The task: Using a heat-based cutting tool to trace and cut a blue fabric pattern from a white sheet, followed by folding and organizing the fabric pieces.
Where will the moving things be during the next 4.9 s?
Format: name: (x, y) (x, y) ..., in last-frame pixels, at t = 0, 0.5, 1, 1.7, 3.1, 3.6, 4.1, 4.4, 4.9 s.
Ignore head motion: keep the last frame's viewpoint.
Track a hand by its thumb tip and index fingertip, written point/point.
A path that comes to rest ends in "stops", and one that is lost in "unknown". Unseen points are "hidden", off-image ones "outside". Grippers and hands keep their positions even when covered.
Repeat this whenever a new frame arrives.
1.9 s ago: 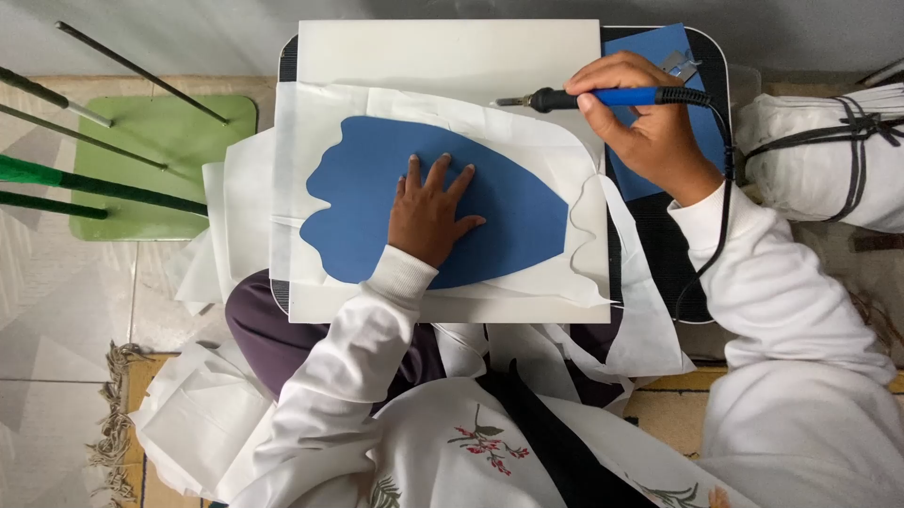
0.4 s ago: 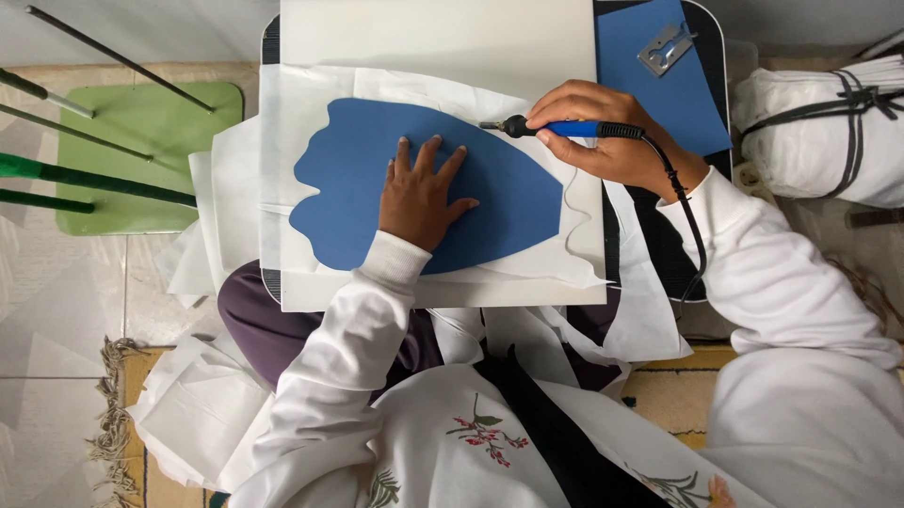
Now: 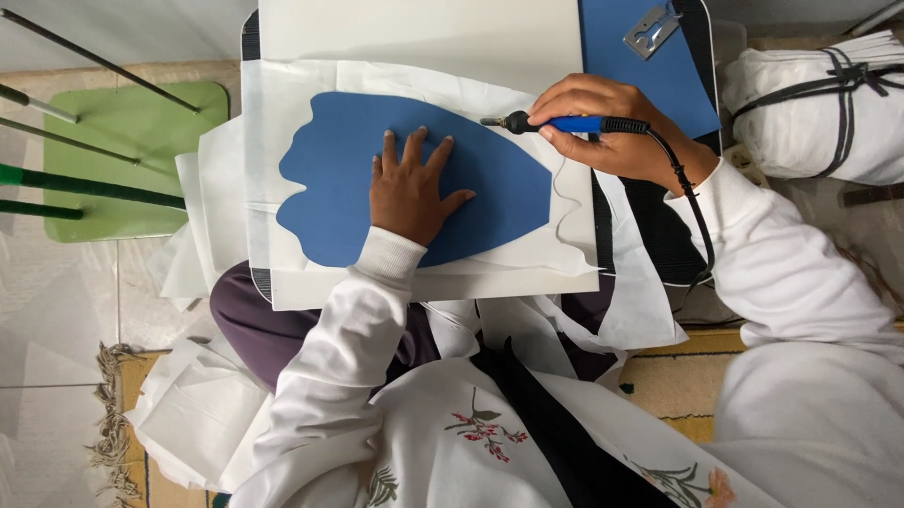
blue and black soldering iron: (558, 124) (575, 137) (595, 153) (604, 162) (642, 196) (649, 202) (660, 202) (675, 201) (637, 219)
left hand: (471, 193)/(446, 138) (478, 199)/(448, 142) (478, 199)/(448, 142) (477, 196)/(488, 155) (476, 196)/(487, 154) (478, 197)/(487, 155) (472, 202)/(489, 160) (473, 194)/(509, 170) (500, 225)/(516, 177)
right hand: (544, 133)/(532, 124) (563, 146)/(550, 134) (583, 163)/(571, 151) (592, 172)/(579, 161) (631, 204)/(614, 193) (636, 209)/(623, 200) (644, 208)/(636, 199) (657, 201)/(649, 193) (621, 213)/(616, 202)

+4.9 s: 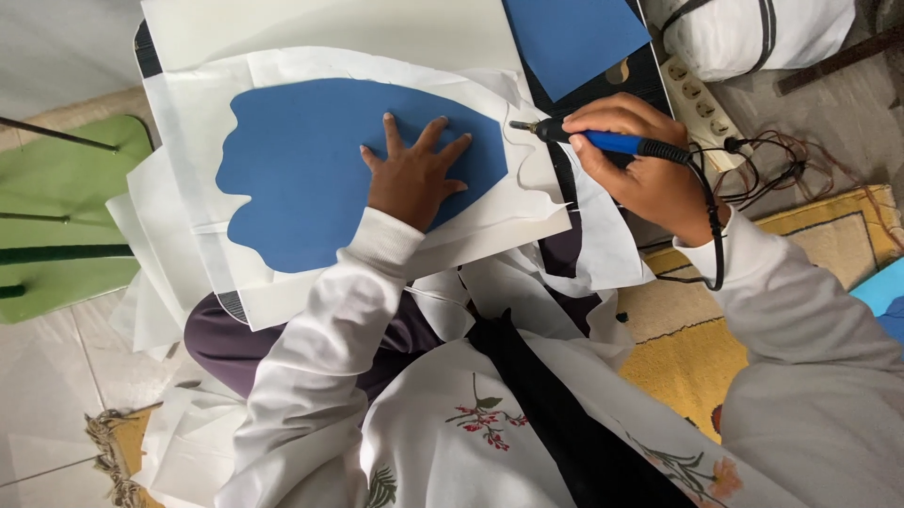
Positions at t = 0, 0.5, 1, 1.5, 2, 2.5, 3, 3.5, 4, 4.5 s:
blue and black soldering iron: (592, 138) (578, 142) (570, 155) (568, 169) (569, 179) (572, 198) (573, 215) (587, 217) (609, 221) (592, 224)
left hand: (462, 186)/(466, 133) (459, 186)/(463, 139) (458, 187)/(465, 139) (457, 188)/(470, 142) (458, 186)/(475, 142) (463, 187)/(477, 137) (462, 187)/(476, 138) (463, 187)/(470, 137) (410, 190)/(424, 147) (392, 205)/(399, 156)
right hand: (576, 137)/(568, 127) (561, 137)/(551, 134) (553, 156)/(545, 151) (554, 172)/(547, 165) (554, 181)/(547, 177) (558, 202)/(548, 190) (559, 220)/(548, 209) (574, 218)/(564, 210) (593, 219)/(582, 209) (581, 226)/(571, 217)

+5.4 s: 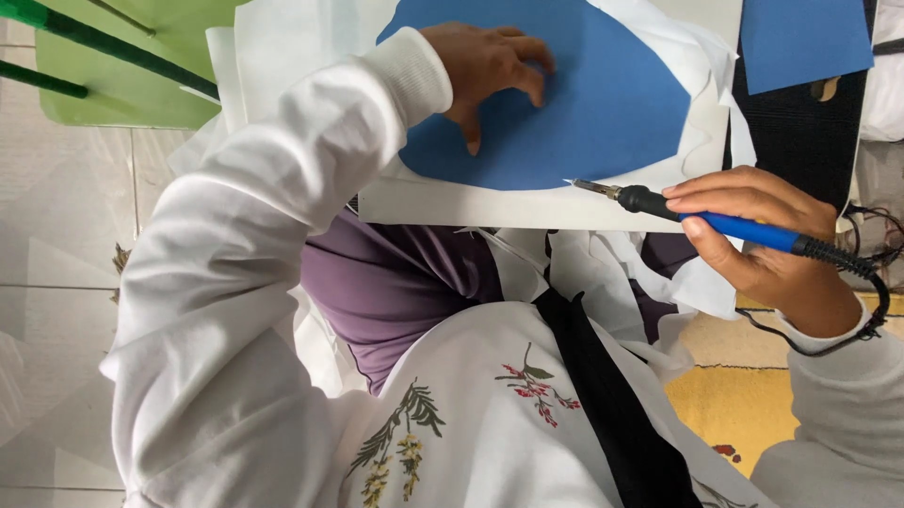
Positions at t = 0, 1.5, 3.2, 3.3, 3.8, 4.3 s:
blue and black soldering iron: (698, 219) (460, 210) (496, 220) (501, 220) (519, 222) (535, 226)
left hand: (467, 148)/(540, 106) (494, 131)/(547, 76) unknown
right hand: (685, 216)/(671, 207) (445, 209)/(439, 200) (482, 218)/(472, 207) (486, 220)/(478, 209) (506, 222)/(502, 213) (524, 225)/(518, 216)

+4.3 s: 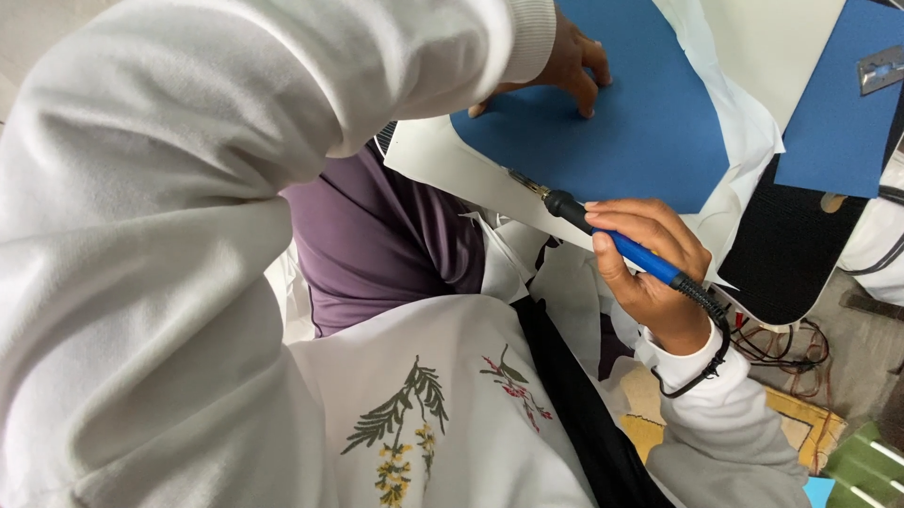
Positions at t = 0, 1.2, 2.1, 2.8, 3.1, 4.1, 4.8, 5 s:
blue and black soldering iron: (607, 236) (653, 248) (709, 252) (686, 244) (683, 243) (708, 248) (729, 252) (734, 252)
left hand: (482, 120)/(586, 111) (516, 113)/(585, 110) (469, 129)/(576, 133) (519, 154)/(595, 122) (521, 156)/(595, 122) (516, 148)/(592, 120) (525, 148)/(600, 154) (524, 149)/(603, 152)
right hand: (598, 231)/(591, 220) (643, 242)/(632, 234) (707, 244)/(695, 239) (677, 236)/(666, 230) (675, 234)/(663, 230) (697, 239)/(686, 234) (718, 241)/(708, 237) (723, 241)/(713, 237)

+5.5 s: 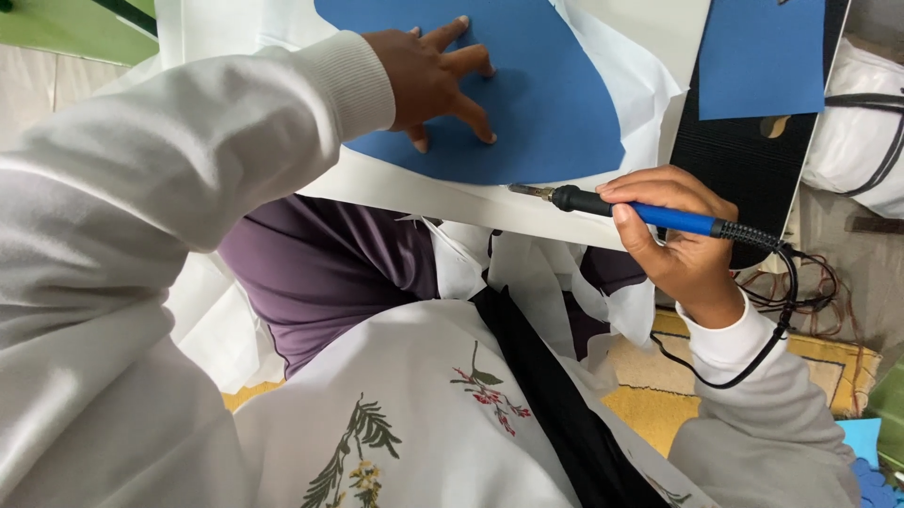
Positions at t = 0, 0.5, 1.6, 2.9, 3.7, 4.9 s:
blue and black soldering iron: (631, 212) (652, 213) (665, 207) (716, 197) (735, 192) (761, 193)
left hand: (417, 143)/(496, 133) (417, 141)/(493, 135) (418, 145)/(523, 151) (425, 134)/(521, 151) (465, 125)/(546, 155) (450, 127)/(549, 153)
right hand: (618, 204)/(609, 199) (637, 204)/(628, 199) (649, 197)/(638, 194) (699, 186)/(687, 182) (719, 183)/(704, 178) (741, 179)/(728, 179)

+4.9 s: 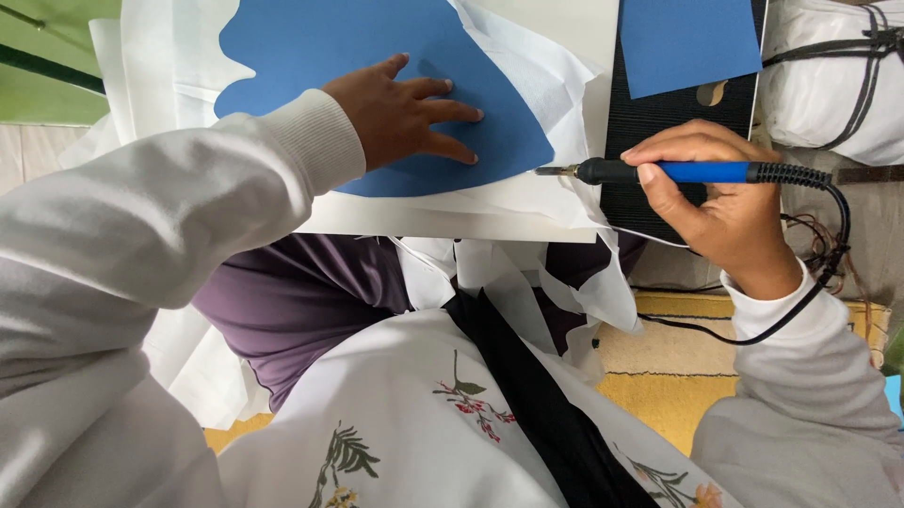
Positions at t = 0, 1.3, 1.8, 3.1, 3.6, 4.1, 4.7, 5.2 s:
blue and black soldering iron: (664, 172) (691, 164) (695, 148) (819, 141) outside outside outside outside
left hand: (375, 145)/(476, 157) (390, 147)/(475, 157) (404, 151)/(496, 157) (385, 129)/(469, 136) (374, 125)/(441, 118) (424, 155)/(416, 92) (411, 151)/(354, 63) (395, 148)/(344, 69)
right hand: (642, 161)/(631, 161) (669, 151)/(661, 155) (671, 137)/(662, 140) (796, 122)/(768, 127) unknown

